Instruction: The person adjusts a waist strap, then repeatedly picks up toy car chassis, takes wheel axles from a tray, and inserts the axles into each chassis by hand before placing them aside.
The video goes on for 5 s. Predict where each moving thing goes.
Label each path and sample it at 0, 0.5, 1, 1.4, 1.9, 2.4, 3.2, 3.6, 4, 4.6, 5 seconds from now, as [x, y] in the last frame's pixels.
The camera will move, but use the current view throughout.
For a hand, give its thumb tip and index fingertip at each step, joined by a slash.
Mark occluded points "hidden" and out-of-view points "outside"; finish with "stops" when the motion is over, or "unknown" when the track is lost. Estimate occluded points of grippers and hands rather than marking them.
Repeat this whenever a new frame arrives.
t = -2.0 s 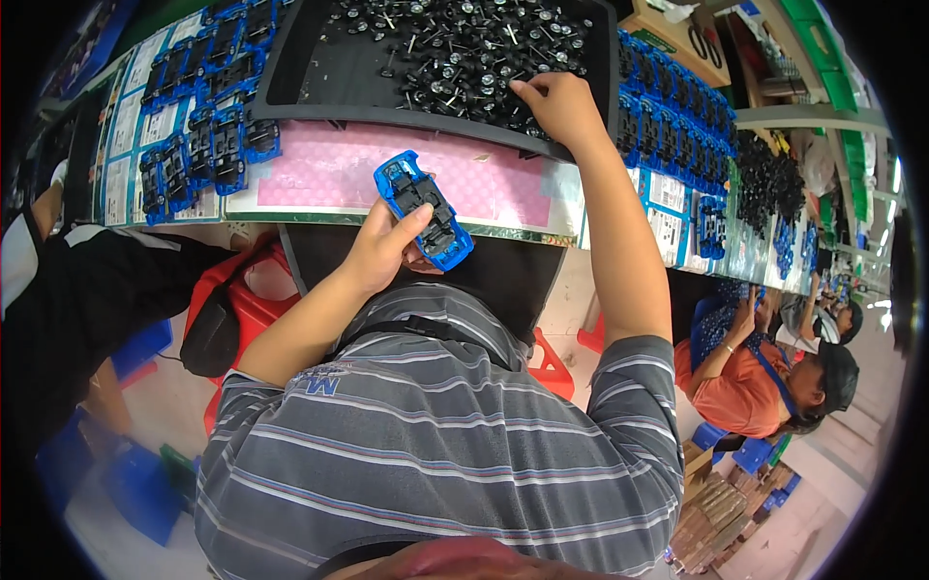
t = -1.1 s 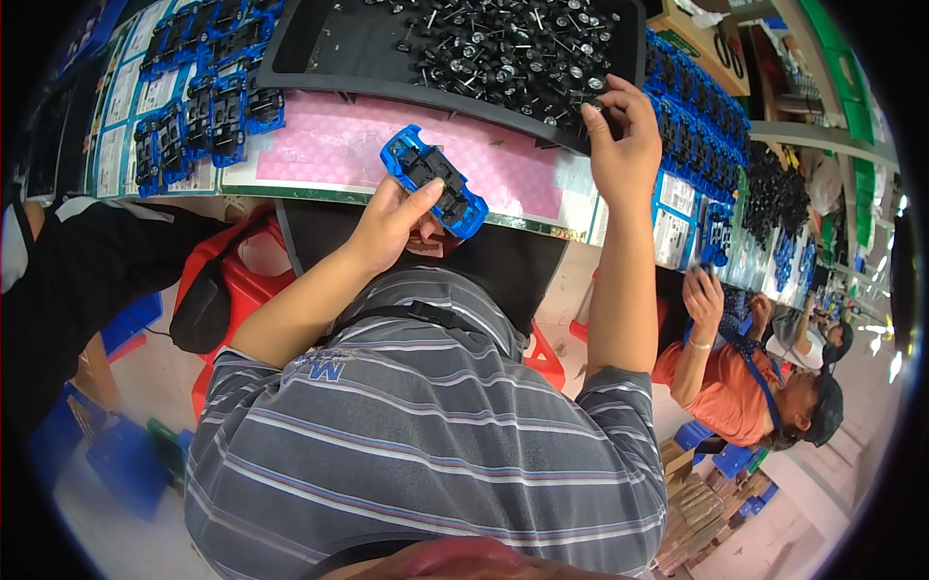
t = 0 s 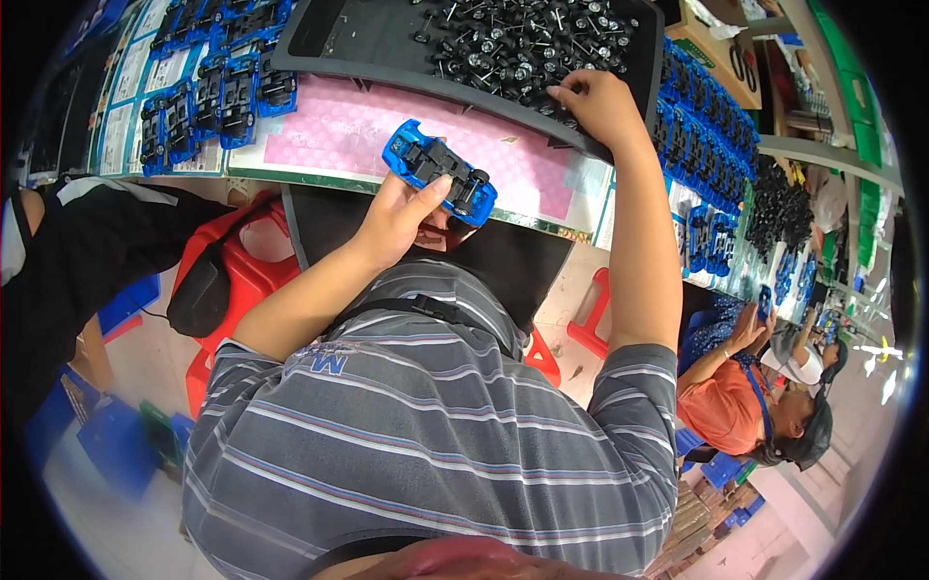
blue toy car chassis: [440, 173] [433, 171] [439, 175] [445, 169] [435, 174] [426, 175] [242, 142] [139, 105] [155, 54] [158, 40] [158, 40]
axle with black wheels: [470, 191] [463, 189] [468, 192] hidden hidden hidden [285, 159] [175, 115] [166, 68] hidden hidden
axle with black wheels: hidden [599, 97] [593, 88] [428, 153] [414, 161] [413, 162] [230, 134] [134, 96] [154, 42] hidden hidden
left hand: [447, 176]/[454, 159] [438, 172]/[441, 145] [446, 185]/[449, 158] [461, 201]/[459, 171] [448, 206]/[448, 166] [437, 202]/[436, 167] [238, 154]/[245, 121] [133, 110]/[146, 93] [157, 47]/[158, 52] [139, 66]/[123, 66] [261, 115]/[260, 107]
right hand: [555, 91]/[567, 91] [605, 89]/[604, 82] [580, 81]/[607, 102] [426, 185]/[448, 135] [414, 191]/[435, 144] [411, 181]/[428, 137] [463, 144]/[468, 140] [468, 143]/[471, 138] [467, 142]/[472, 139] [634, 212]/[638, 209] [685, 261]/[696, 263]

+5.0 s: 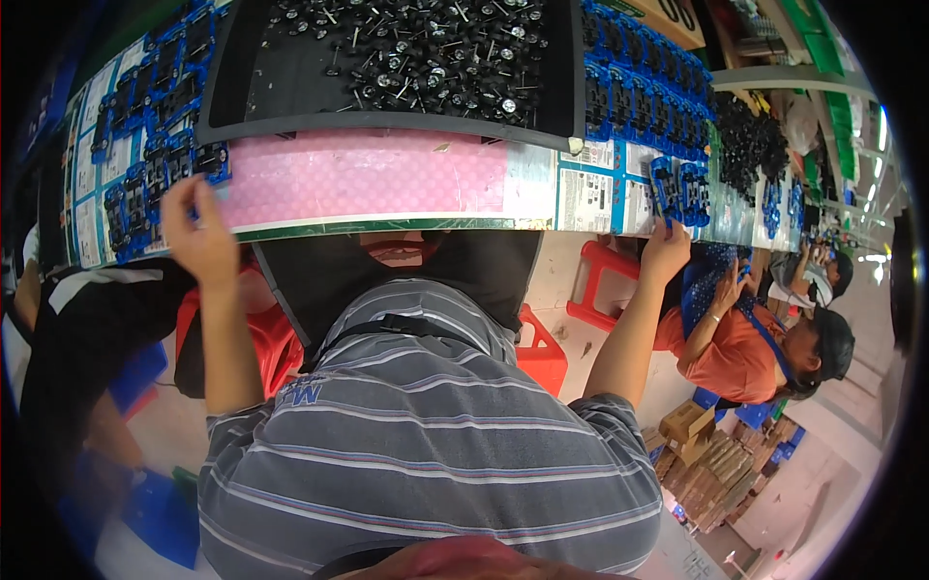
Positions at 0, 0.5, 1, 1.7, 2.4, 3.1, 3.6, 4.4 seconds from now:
blue toy car chassis: [663, 190] [420, 199] [379, 203] [392, 195] [392, 205] [394, 207] [397, 208] [390, 201]
axle with black wheels: hidden hidden hidden [549, 100] [546, 88] [546, 86] [534, 94] [432, 207]
left hand: [204, 185]/[202, 178] [431, 202]/[435, 168] [397, 219]/[389, 167] [408, 207]/[411, 173] [409, 214]/[414, 192] [412, 216]/[416, 211] [415, 225]/[417, 191] [409, 216]/[408, 177]
right hand: [662, 220]/[675, 219] [540, 194]/[545, 173] [506, 108]/[508, 100] [552, 93]/[552, 90] [531, 88]/[543, 60] [547, 89]/[555, 58] [527, 103]/[537, 80] [412, 236]/[429, 183]

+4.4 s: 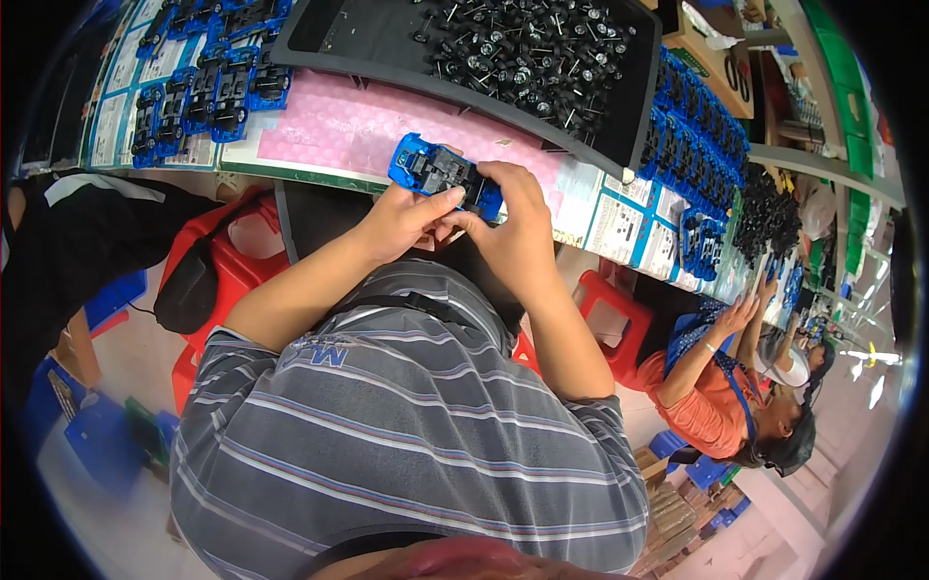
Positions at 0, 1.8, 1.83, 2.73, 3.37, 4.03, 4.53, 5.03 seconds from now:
blue toy car chassis: [447, 177] [438, 155] [437, 153] [431, 144] [431, 144] [430, 147] [433, 152] [437, 154]
axle with black wheels: [485, 194] [482, 167] [482, 166] [451, 188] [445, 197] [406, 149] [410, 139] [414, 138]
left hand: [458, 197]/[463, 161] [455, 181]/[435, 133] [454, 182]/[431, 130] [443, 183]/[455, 173] [434, 195]/[440, 182] [393, 171]/[399, 160] [395, 165]/[380, 135] [403, 165]/[393, 143]
right hand: [457, 217]/[489, 171] [465, 198]/[493, 162] [464, 198]/[492, 163] [452, 196]/[468, 187] [437, 204]/[463, 155] [424, 165]/[446, 115] [436, 182]/[466, 118] [452, 190]/[476, 144]

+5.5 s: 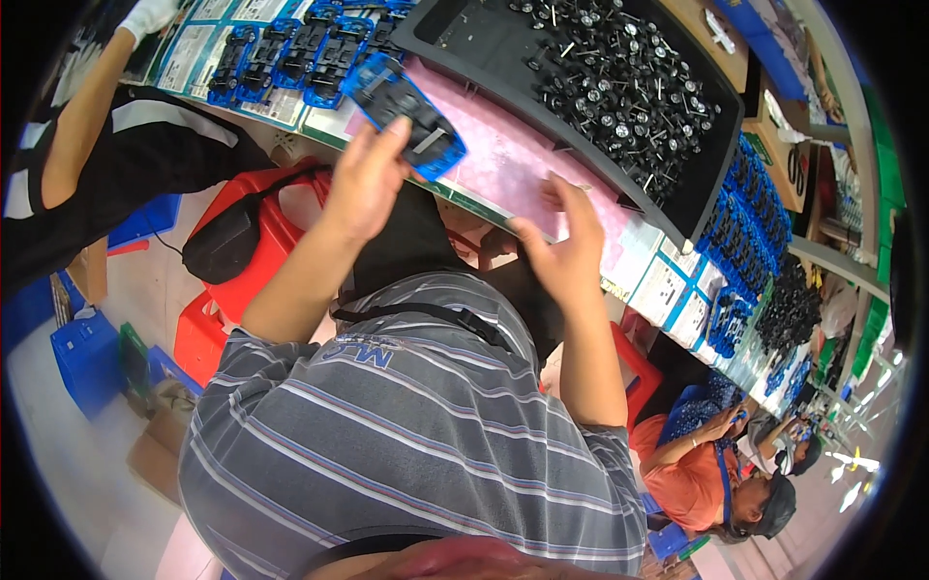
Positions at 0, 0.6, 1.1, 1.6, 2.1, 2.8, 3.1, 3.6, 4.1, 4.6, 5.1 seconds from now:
blue toy car chassis: [405, 116] outside outside outside stops
blue toy car chassis: [721, 319] [721, 319] [721, 319] [722, 314] [628, 288] [510, 224] [519, 227] [538, 227] [549, 216] [535, 212] [531, 215]
axle with black wheels: [380, 91] outside hidden hidden hidden hidden hidden hidden hidden hidden hidden
axle with black wheels: hidden hidden hidden hidden hidden hidden [664, 162] [685, 184] [564, 235] [551, 233] [548, 236]
axle with black wheels: hidden hidden hidden hidden hidden hidden hidden hidden hidden [664, 182] [619, 193]
left hand: [400, 118]/[415, 105] outside outside [263, 34]/[269, 24] [553, 276]/[569, 241] [517, 223]/[521, 223] [526, 225]/[529, 227] [542, 228]/[539, 233] [545, 219]/[545, 225] [532, 223]/[542, 202] [535, 232]/[533, 225]
right hand: [517, 221]/[552, 176] [579, 200]/[586, 188] [568, 199]/[579, 188] [705, 316]/[731, 316] [641, 294]/[669, 281] [655, 170]/[656, 159] [662, 171]/[669, 167] [673, 187]/[688, 174] [548, 255]/[587, 212] [657, 180]/[668, 163] [611, 213]/[623, 200]

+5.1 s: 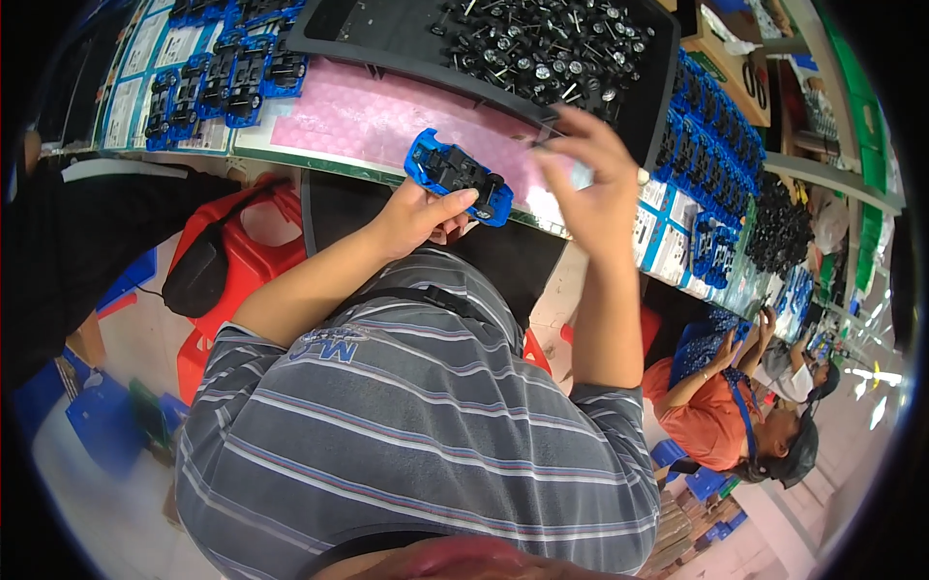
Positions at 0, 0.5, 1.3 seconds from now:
blue toy car chassis: [459, 178] [448, 181] [333, 160]
axle with black wheels: [488, 196] [485, 205] [377, 197]
axle with black wheels: [546, 133] [438, 162] [346, 130]
left hand: [471, 195]/[471, 188] [456, 196]/[460, 173] [340, 155]/[366, 122]
right hand: [541, 156]/[552, 139] [464, 190]/[485, 151] [509, 157]/[516, 158]

